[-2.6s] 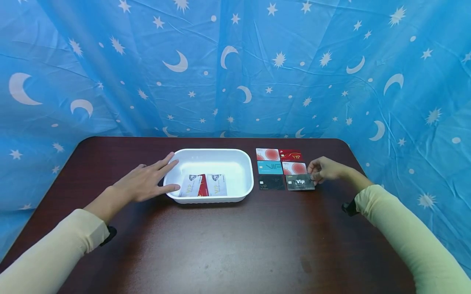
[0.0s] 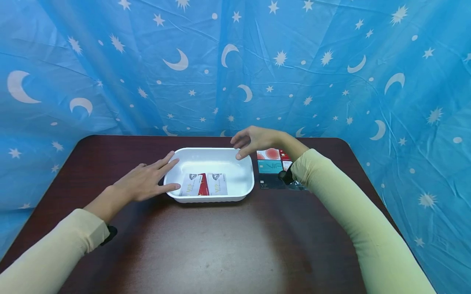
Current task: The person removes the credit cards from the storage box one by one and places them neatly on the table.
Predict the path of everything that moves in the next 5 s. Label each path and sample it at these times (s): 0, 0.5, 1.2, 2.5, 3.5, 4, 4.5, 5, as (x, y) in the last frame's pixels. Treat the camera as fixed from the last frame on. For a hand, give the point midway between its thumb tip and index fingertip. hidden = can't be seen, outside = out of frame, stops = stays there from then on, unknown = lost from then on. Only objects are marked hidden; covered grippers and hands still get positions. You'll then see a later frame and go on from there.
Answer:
white card with gold lettering: (217, 184) (217, 184) (217, 184) (218, 185) (219, 184) (220, 183) (222, 182) (226, 179)
right hand: (229, 151) (220, 158) (206, 164) (202, 175) (202, 173) (203, 172) (208, 175) (218, 170)

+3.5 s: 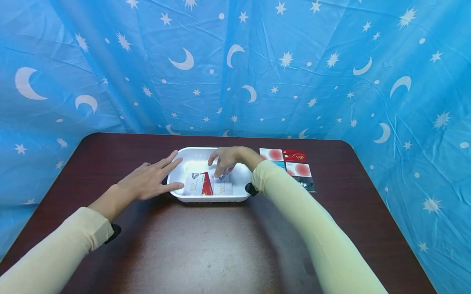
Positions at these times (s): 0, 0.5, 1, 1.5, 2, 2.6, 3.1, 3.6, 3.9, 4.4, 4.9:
white card with gold lettering: (222, 184) (224, 183) (226, 183) (230, 180) (241, 171) (257, 158) (271, 157) (281, 166) (282, 173) (281, 186) (281, 193)
right hand: (206, 172) (207, 172) (212, 175) (222, 170) (238, 160) (256, 151) (273, 150) (283, 159) (283, 169) (283, 181) (283, 188)

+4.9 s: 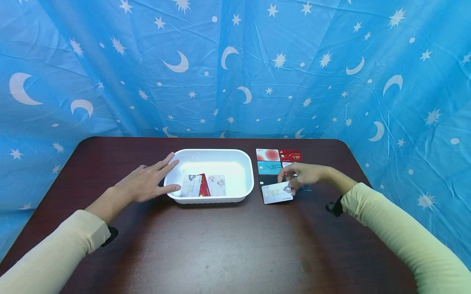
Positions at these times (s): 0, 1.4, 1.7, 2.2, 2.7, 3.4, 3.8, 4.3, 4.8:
right hand: (279, 187) (278, 192) (278, 191) (280, 189) (278, 192) (278, 196) (269, 175) (243, 158) (224, 160)

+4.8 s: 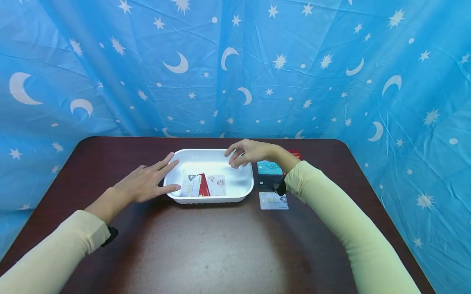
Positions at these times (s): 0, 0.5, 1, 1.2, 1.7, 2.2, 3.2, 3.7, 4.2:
white card with pink floral pattern: (216, 185) (216, 185) (216, 185) (216, 185) (216, 185) (217, 186) (216, 186) (219, 186) (226, 188)
right hand: (223, 162) (214, 163) (206, 167) (203, 168) (200, 174) (201, 175) (202, 177) (206, 178) (214, 181)

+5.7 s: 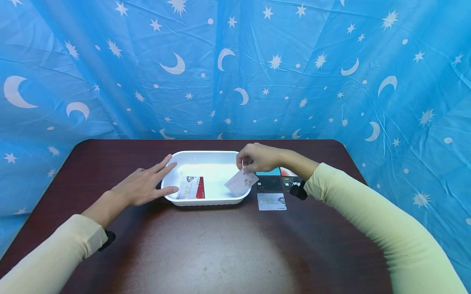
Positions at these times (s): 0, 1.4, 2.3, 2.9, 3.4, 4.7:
white card with pink floral pattern: (241, 181) (285, 181) (304, 195) (303, 201) (303, 201) (298, 201)
right hand: (237, 171) (286, 172) (305, 188) (305, 194) (304, 196) (276, 164)

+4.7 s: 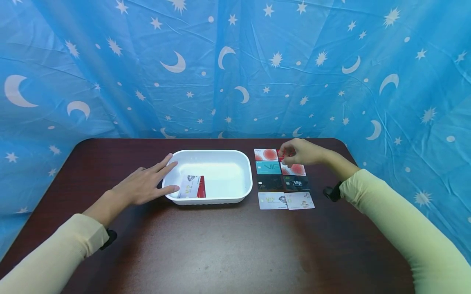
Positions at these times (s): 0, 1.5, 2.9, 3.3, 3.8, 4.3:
right hand: (277, 162) (198, 159) (181, 175) (178, 178) (181, 173) (183, 174)

